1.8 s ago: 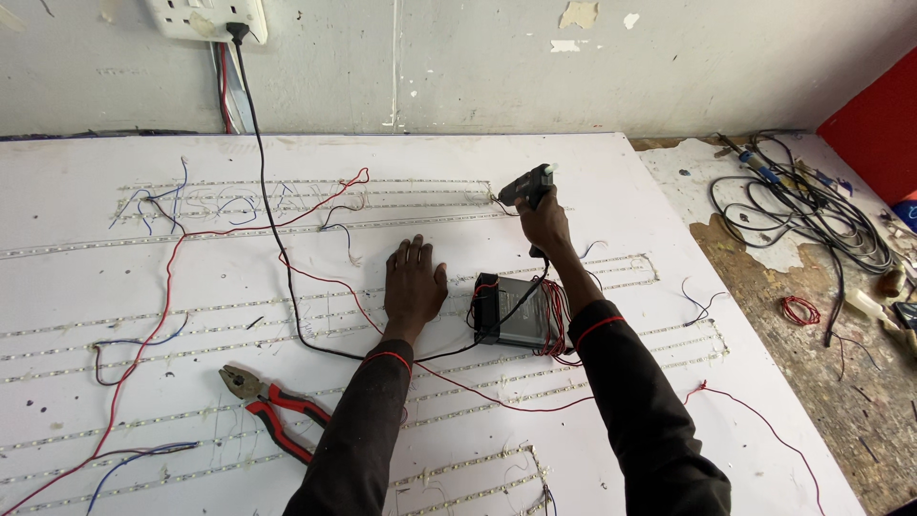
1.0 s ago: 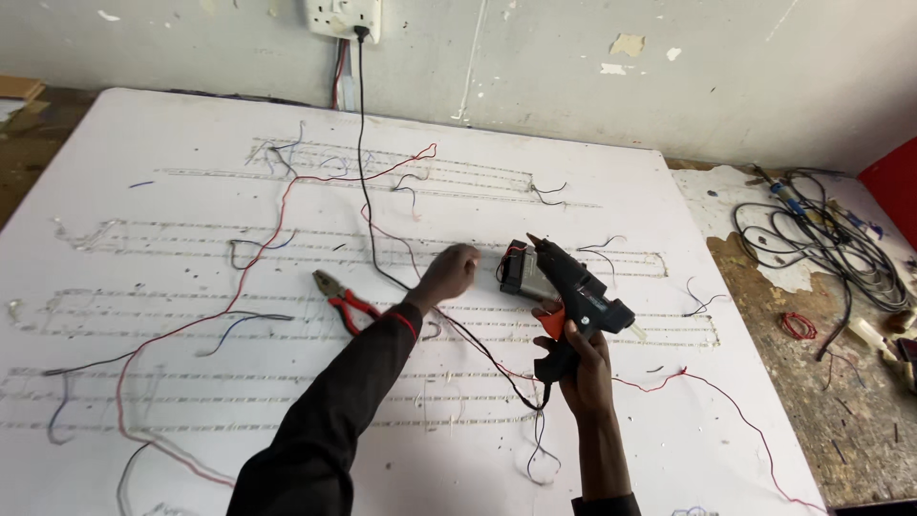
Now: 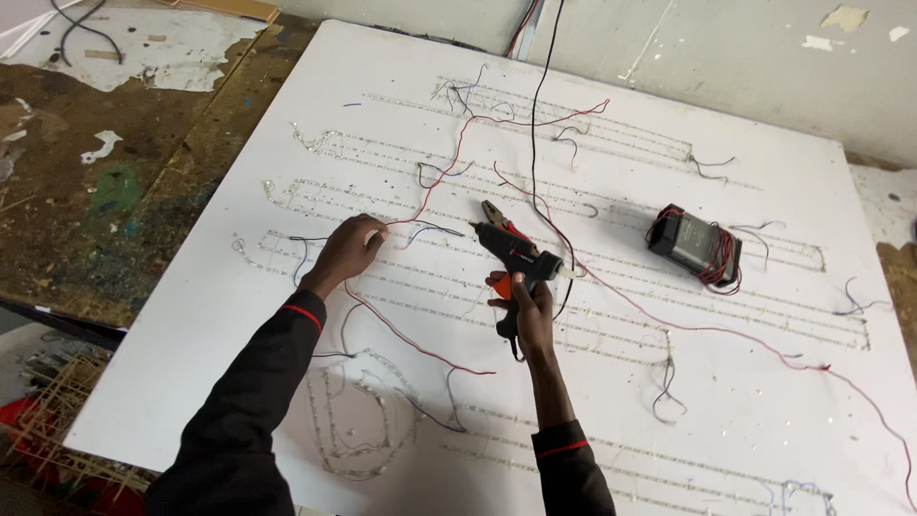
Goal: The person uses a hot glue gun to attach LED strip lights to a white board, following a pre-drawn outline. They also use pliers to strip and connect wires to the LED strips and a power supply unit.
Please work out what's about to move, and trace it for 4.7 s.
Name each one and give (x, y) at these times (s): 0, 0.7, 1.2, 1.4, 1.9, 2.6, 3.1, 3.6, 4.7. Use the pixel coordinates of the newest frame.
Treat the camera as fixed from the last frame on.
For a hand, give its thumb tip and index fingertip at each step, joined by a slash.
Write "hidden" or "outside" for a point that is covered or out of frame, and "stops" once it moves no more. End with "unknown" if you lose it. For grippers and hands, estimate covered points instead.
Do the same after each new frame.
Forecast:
black hot glue gun: (517, 258) (484, 263) (494, 260) (492, 257) (489, 260) (492, 260) (490, 263) (493, 259) (696, 320)
left hand: (381, 234)/(387, 231) (398, 239)/(405, 235) (451, 246)/(457, 230) stops
right hand: (517, 272)/(509, 267) (476, 271)/(476, 270) (488, 267)/(479, 279) (486, 265)/(481, 278) (482, 266)/(474, 284) (481, 267)/(482, 281) (478, 270)/(481, 284) (481, 266)/(483, 279) (682, 328)/(688, 324)

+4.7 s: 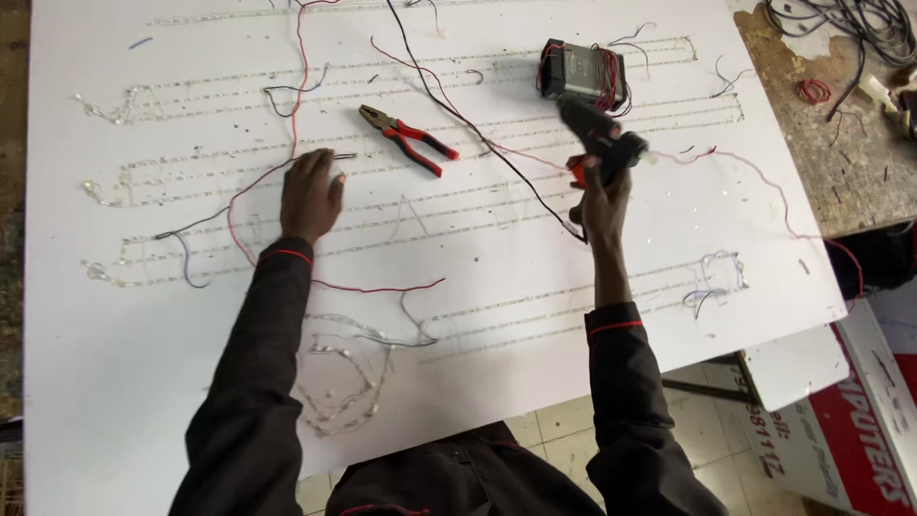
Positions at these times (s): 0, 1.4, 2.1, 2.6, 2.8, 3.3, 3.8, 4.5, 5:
black hot glue gun: (599, 140) (540, 142) (543, 126) (539, 127) (536, 126) (534, 125) (539, 128) (553, 140) (603, 119)
left hand: (344, 176)/(334, 151) (436, 175)/(422, 156) (437, 174)/(422, 157) (436, 174)/(423, 156) (437, 175)/(423, 157) (436, 174)/(423, 157) (436, 175)/(423, 157) (428, 175)/(417, 154) (438, 190)/(427, 167)
right hand: (589, 154)/(594, 148) (540, 158)/(550, 160) (543, 138)/(552, 148) (540, 139)/(551, 149) (537, 138)/(549, 148) (536, 139)/(547, 147) (540, 143)/(552, 152) (557, 165)/(554, 150) (611, 164)/(606, 142)

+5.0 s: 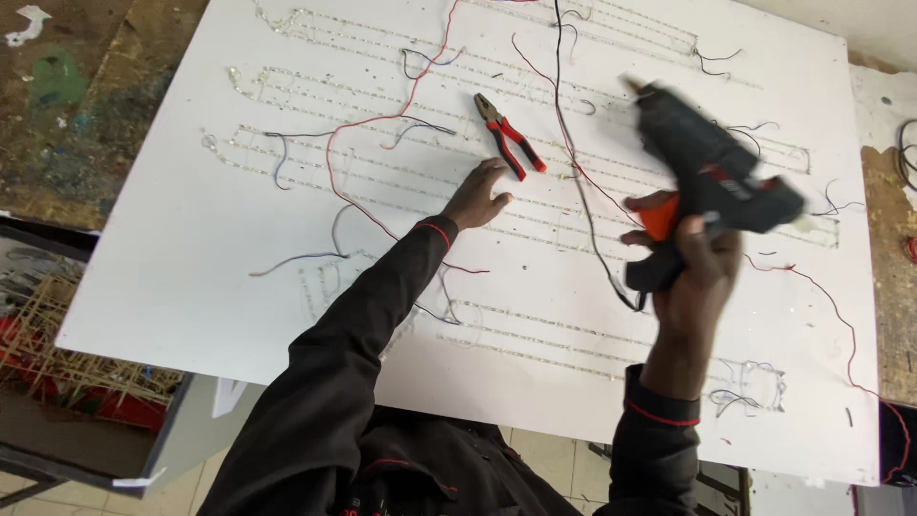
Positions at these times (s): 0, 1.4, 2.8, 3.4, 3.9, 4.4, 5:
black hot glue gun: (702, 169) (294, 121) (303, 131) (295, 128) (298, 128) (303, 128) (296, 130)
left hand: (511, 195)/(510, 171) (251, 127)/(242, 116) (237, 125)/(243, 127) stops
right hand: (693, 211)/(695, 195) (287, 133)/(309, 134) (294, 147)/(318, 144) (286, 142)/(308, 145) stops

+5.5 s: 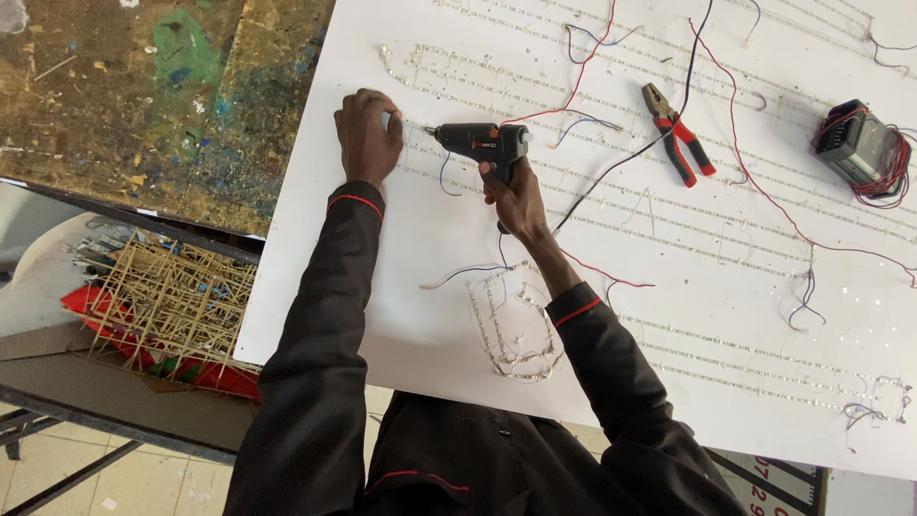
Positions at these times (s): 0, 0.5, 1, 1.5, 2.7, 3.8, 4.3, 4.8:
black hot glue gun: (486, 143) (509, 146) (551, 148) (551, 152) (606, 253) (582, 275) (574, 273) (580, 278)
left hand: (395, 118)/(397, 118) (405, 114)/(398, 116) (453, 158)/(442, 126) (462, 155)/(437, 130) (497, 170)/(433, 126) (486, 176)/(436, 126) stops
right hand: (482, 163)/(490, 160) (501, 166)/(508, 169) (545, 163)/(543, 160) (548, 171)/(546, 167) (614, 278)/(596, 271) (584, 289)/(581, 310) (580, 291)/(580, 314) (585, 297)/(586, 314)

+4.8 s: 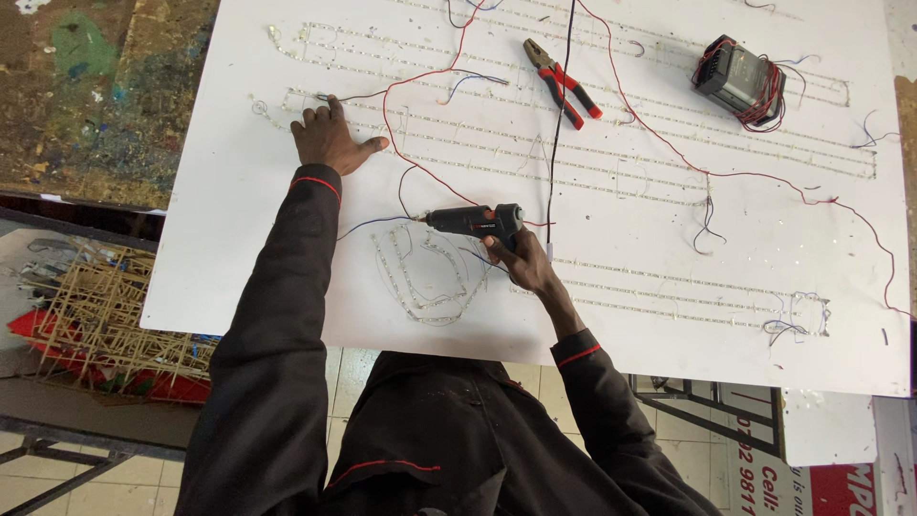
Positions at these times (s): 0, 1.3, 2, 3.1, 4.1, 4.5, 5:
black hot glue gun: (480, 222) (480, 216) (511, 215) (543, 200) (543, 185) (552, 188) (560, 197)
left hand: (385, 140)/(333, 99) (392, 141)/(332, 98) (390, 141)/(330, 96) (383, 124)/(328, 95) (364, 128)/(356, 98) (393, 222)/(407, 218) (402, 227)/(404, 228)
right hand: (485, 239)/(492, 257) (486, 234)/(491, 230) (517, 236)/(512, 215) (531, 218)/(529, 219) (530, 205)/(527, 202) (535, 208)/(535, 206) (542, 217)/(543, 214)

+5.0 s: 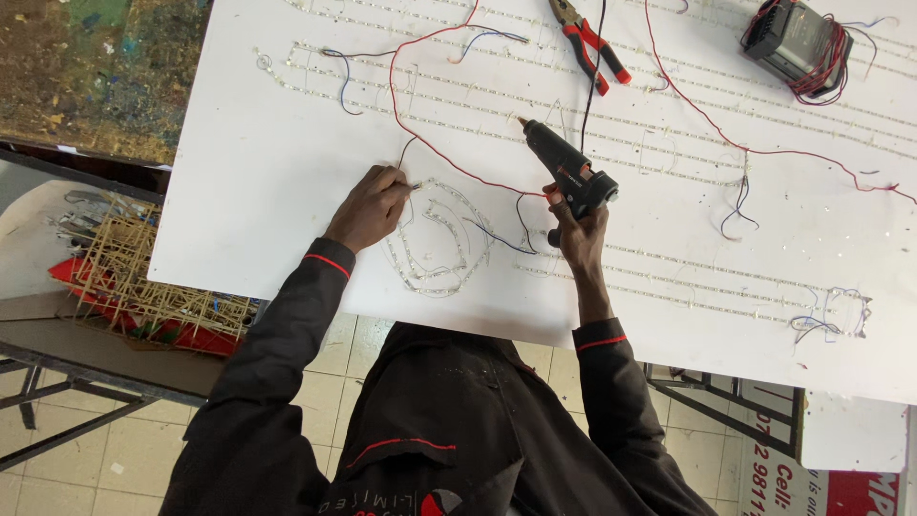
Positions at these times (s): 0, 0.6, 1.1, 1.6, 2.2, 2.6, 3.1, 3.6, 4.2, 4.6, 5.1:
black hot glue gun: (570, 169) (583, 176) (580, 181) (581, 180) (573, 201) (620, 229) (615, 248) (610, 248) stops
right hand: (550, 190)/(552, 187) (561, 198)/(563, 194) (564, 203)/(562, 199) (563, 202)/(563, 195) (562, 227)/(557, 222) (611, 237)/(615, 252) (617, 260)/(620, 271) (614, 260)/(620, 275) (613, 262)/(619, 276) (617, 260)/(622, 265) (611, 259)/(614, 259)

